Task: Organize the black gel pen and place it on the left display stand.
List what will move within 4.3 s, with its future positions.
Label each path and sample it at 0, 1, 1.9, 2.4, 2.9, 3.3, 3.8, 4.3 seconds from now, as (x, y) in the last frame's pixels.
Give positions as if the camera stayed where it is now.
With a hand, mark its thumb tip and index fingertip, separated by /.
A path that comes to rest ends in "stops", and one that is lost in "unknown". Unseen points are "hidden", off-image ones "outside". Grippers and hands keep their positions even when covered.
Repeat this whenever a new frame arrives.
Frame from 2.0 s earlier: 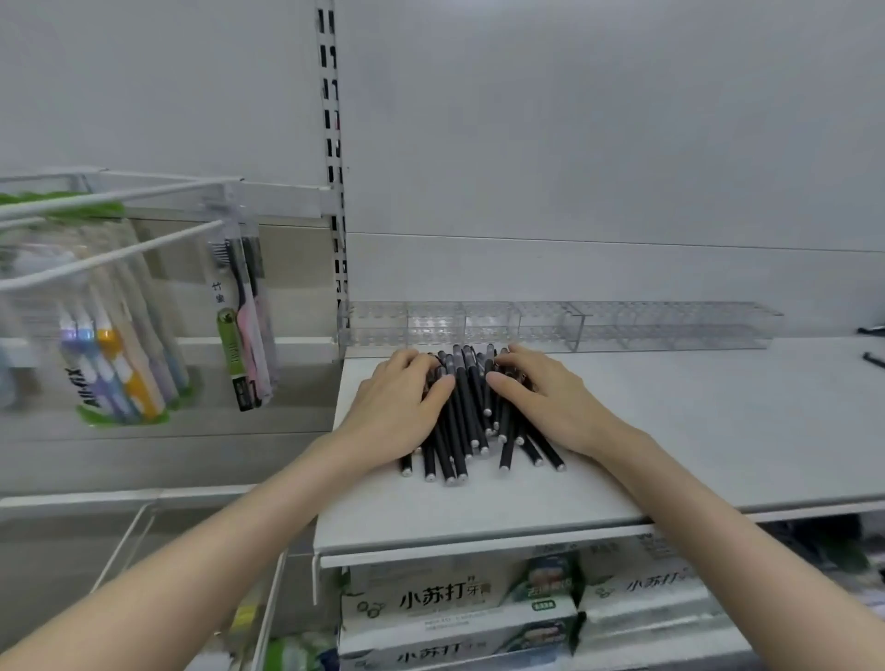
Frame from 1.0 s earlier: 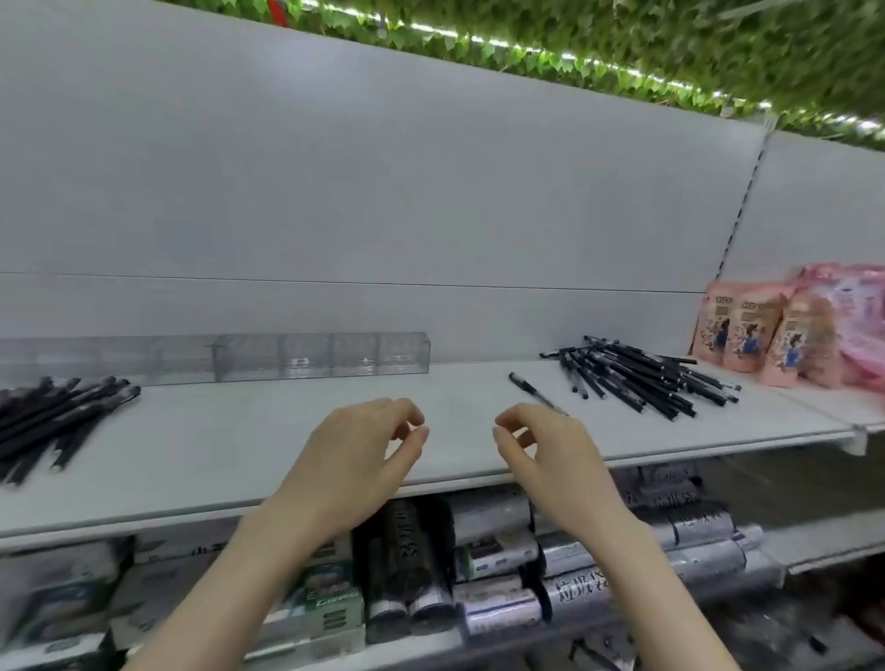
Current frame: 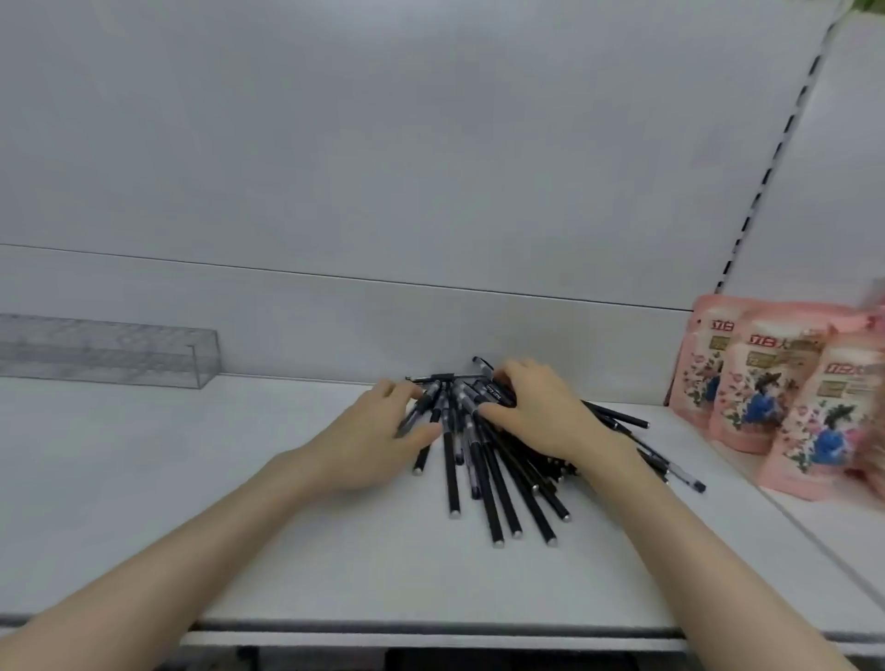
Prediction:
bunch of black gel pens: hidden (510, 350) (519, 370) (527, 375) (523, 383) (548, 366) (574, 391) (563, 399)
left hand: (442, 419)/(429, 391) (458, 363)/(453, 386) (448, 355)/(450, 356) (471, 445)/(426, 448) (457, 412)/(438, 423) (487, 428)/(475, 442) (540, 440)/(496, 422) (521, 433)/(480, 418)
right hand: (478, 402)/(493, 376) (499, 336)/(490, 358) (480, 367)/(471, 391) (488, 358)/(490, 377) (478, 368)/(474, 388) (520, 345)/(521, 369) (530, 377)/(546, 392) (525, 381)/(535, 392)

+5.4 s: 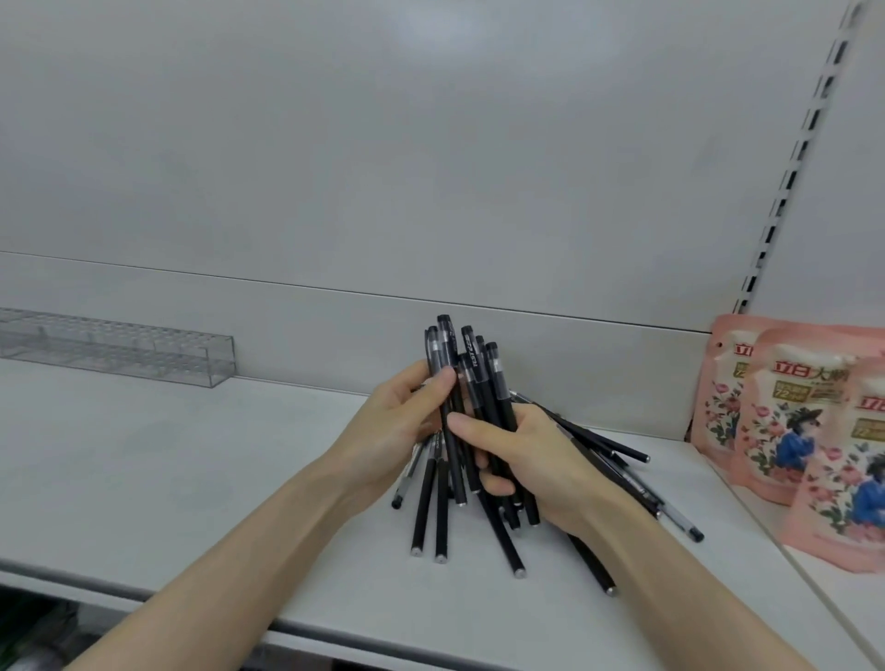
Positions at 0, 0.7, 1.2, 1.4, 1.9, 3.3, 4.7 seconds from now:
bunch of black gel pens: (480, 418) (524, 415) (523, 424) (521, 427) (520, 423) (450, 439) (540, 405)
left hand: (455, 369)/(481, 376) (459, 443)/(420, 449) (453, 460)/(415, 463) (451, 458)/(414, 463) (440, 410)/(418, 431) (490, 393)/(485, 356) (479, 433)/(458, 463)
right hand: (447, 416)/(453, 441) (489, 411)/(483, 413) (474, 406)/(493, 429) (469, 411)/(482, 428) (468, 409)/(469, 422) (396, 464)/(411, 465) (483, 388)/(488, 399)

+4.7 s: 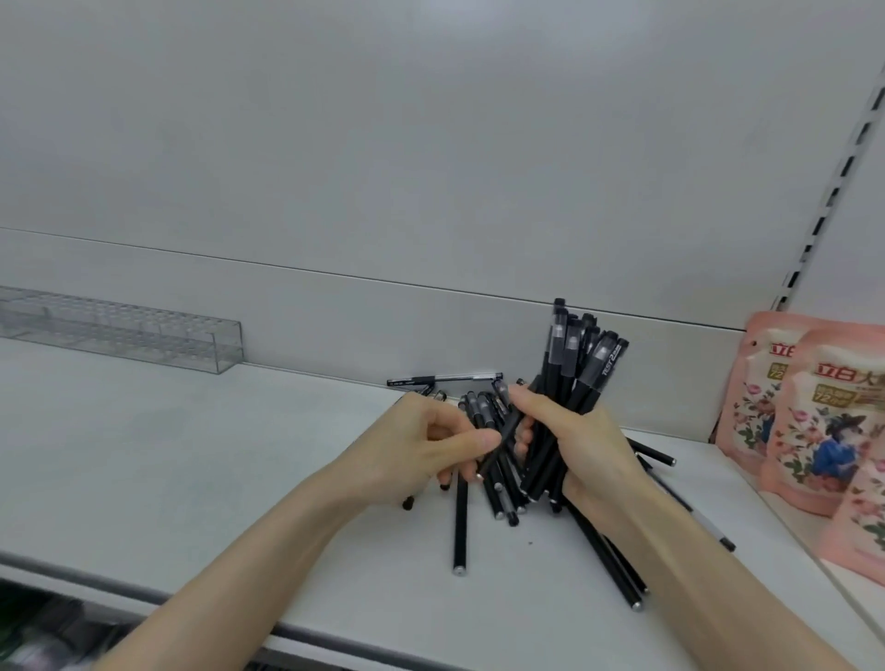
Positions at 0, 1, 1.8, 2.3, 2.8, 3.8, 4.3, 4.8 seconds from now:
bunch of black gel pens: (566, 404) (589, 407) (567, 415) (572, 399) (560, 410) (127, 414) outside outside
left hand: (500, 433)/(477, 464) (494, 430)/(461, 431) (440, 414)/(427, 423) (512, 430)/(509, 466) (512, 389)/(498, 404) (153, 337)/(167, 258) outside outside
right hand: (504, 385)/(509, 396) (535, 392)/(530, 404) (509, 411)/(521, 420) (514, 388)/(515, 407) (484, 426)/(500, 428) (59, 473)/(87, 473) outside outside

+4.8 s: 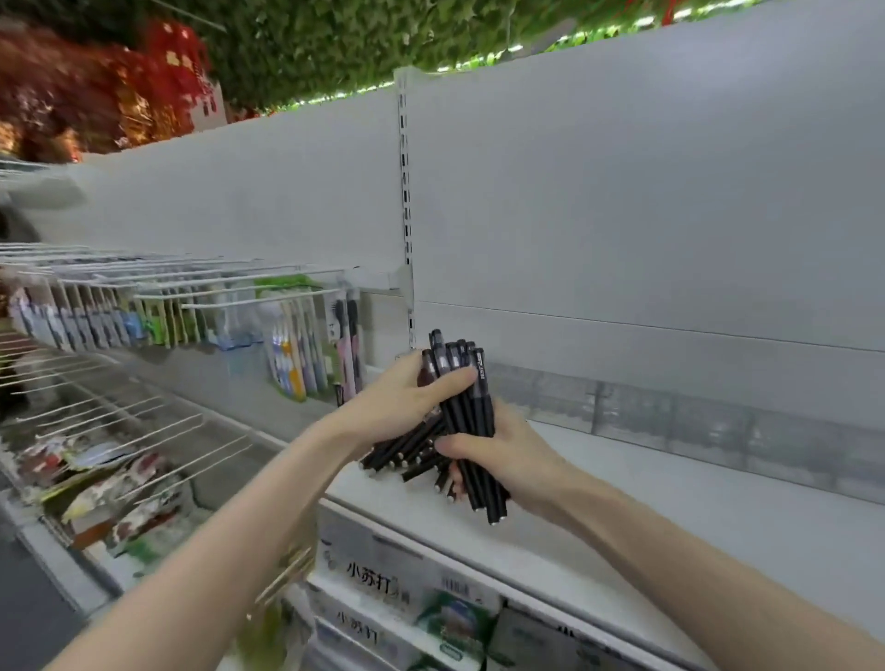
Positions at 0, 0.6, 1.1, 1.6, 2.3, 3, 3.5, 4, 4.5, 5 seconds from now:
bunch of black gel pens: (466, 423) (442, 433) (425, 440) (430, 441) (411, 442) hidden hidden hidden hidden hidden
left hand: (477, 362)/(475, 375) (453, 372)/(450, 392) (437, 403)/(457, 380) (430, 389)/(440, 392) (460, 358)/(477, 366) outside outside outside outside outside
right hand: (438, 443)/(445, 420) (448, 400)/(482, 397) (437, 402)/(452, 387) (460, 402)/(467, 405) (561, 380)/(562, 381) unknown

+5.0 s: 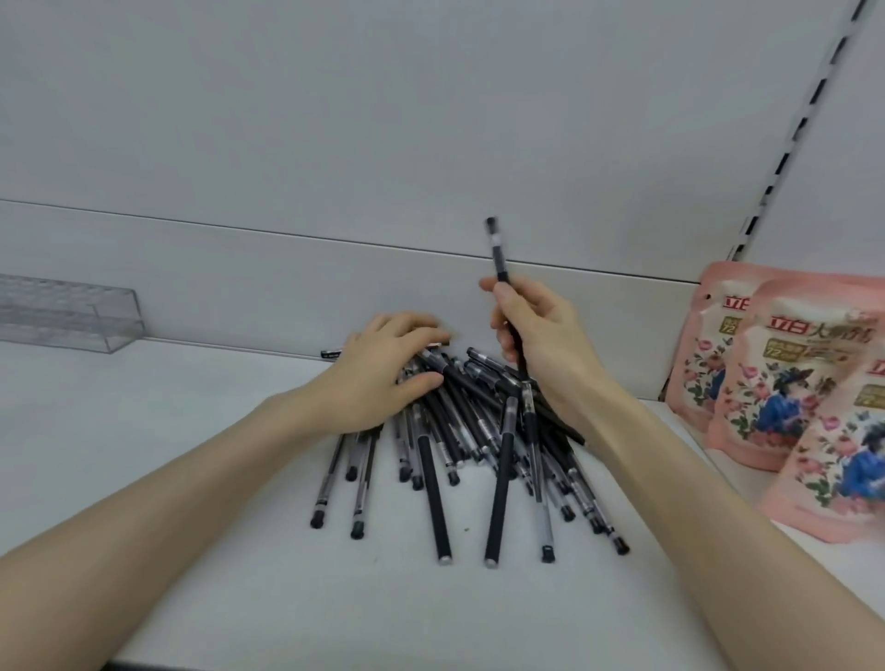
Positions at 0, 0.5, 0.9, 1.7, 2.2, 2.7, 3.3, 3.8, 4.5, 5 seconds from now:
small bunch of black gel pens: (507, 304) (491, 330) (512, 332) (498, 351) (498, 347) (500, 348) (499, 351) (498, 352) (485, 360) (465, 379)
left hand: (448, 368)/(451, 332) (418, 318)/(404, 282) (441, 394)/(448, 385) (432, 386)/(405, 405) (415, 365)/(388, 360) (447, 404)/(426, 394) (441, 409)/(411, 395) (415, 364)/(394, 390) (402, 462)/(405, 411) (414, 335)/(412, 292)
right hand: (494, 288)/(477, 288) (467, 328)/(468, 339) (495, 320)/(493, 321) (455, 334)/(451, 339) (466, 322)/(446, 339) (466, 325)/(449, 344) (467, 328)/(449, 348) (458, 331)/(444, 354) (459, 328)/(447, 342) (399, 377)/(423, 391)

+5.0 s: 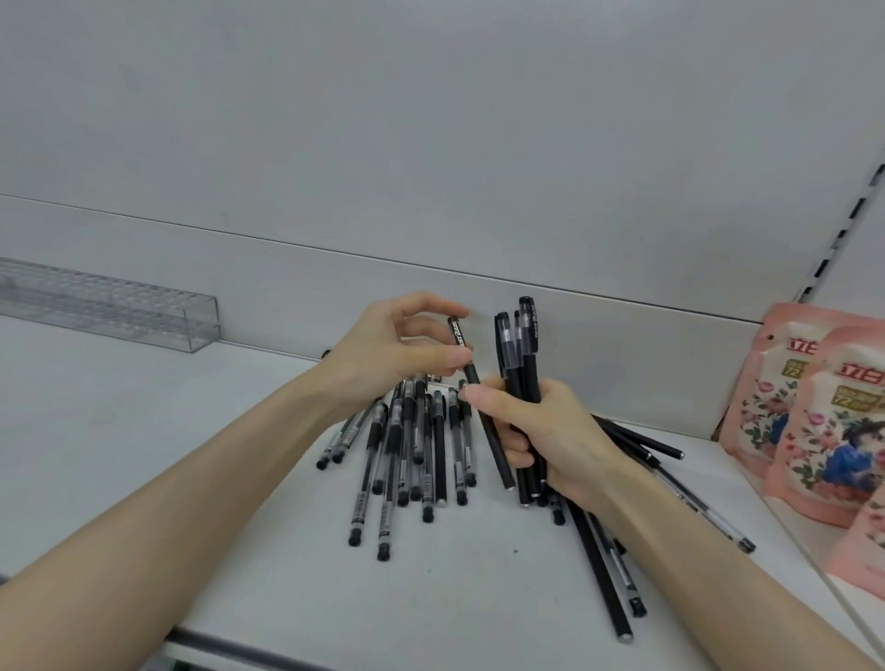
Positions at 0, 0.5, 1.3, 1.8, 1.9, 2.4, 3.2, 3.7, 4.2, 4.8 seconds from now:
small bunch of black gel pens: (523, 403) (515, 405) (581, 361) (672, 415) (662, 421) (639, 427) (629, 432) (617, 440) (619, 441) (659, 432)
left hand: (474, 357)/(472, 315) (458, 441)/(443, 397) (477, 345)/(477, 349) (554, 469)/(562, 452) (536, 462)/(533, 453) (509, 430)/(512, 388) (489, 409)/(481, 409) (582, 509)/(537, 465) (567, 508)/(542, 456) (551, 418)/(560, 389)
right hand: (460, 396)/(481, 410) (481, 387)/(483, 397) (531, 334)/(541, 371) (614, 377)/(653, 409) (606, 384)/(643, 419) (585, 394)/(608, 417) (566, 410)/(562, 417) (560, 416)/(565, 430) (563, 415)/(574, 436) (604, 396)/(618, 422)

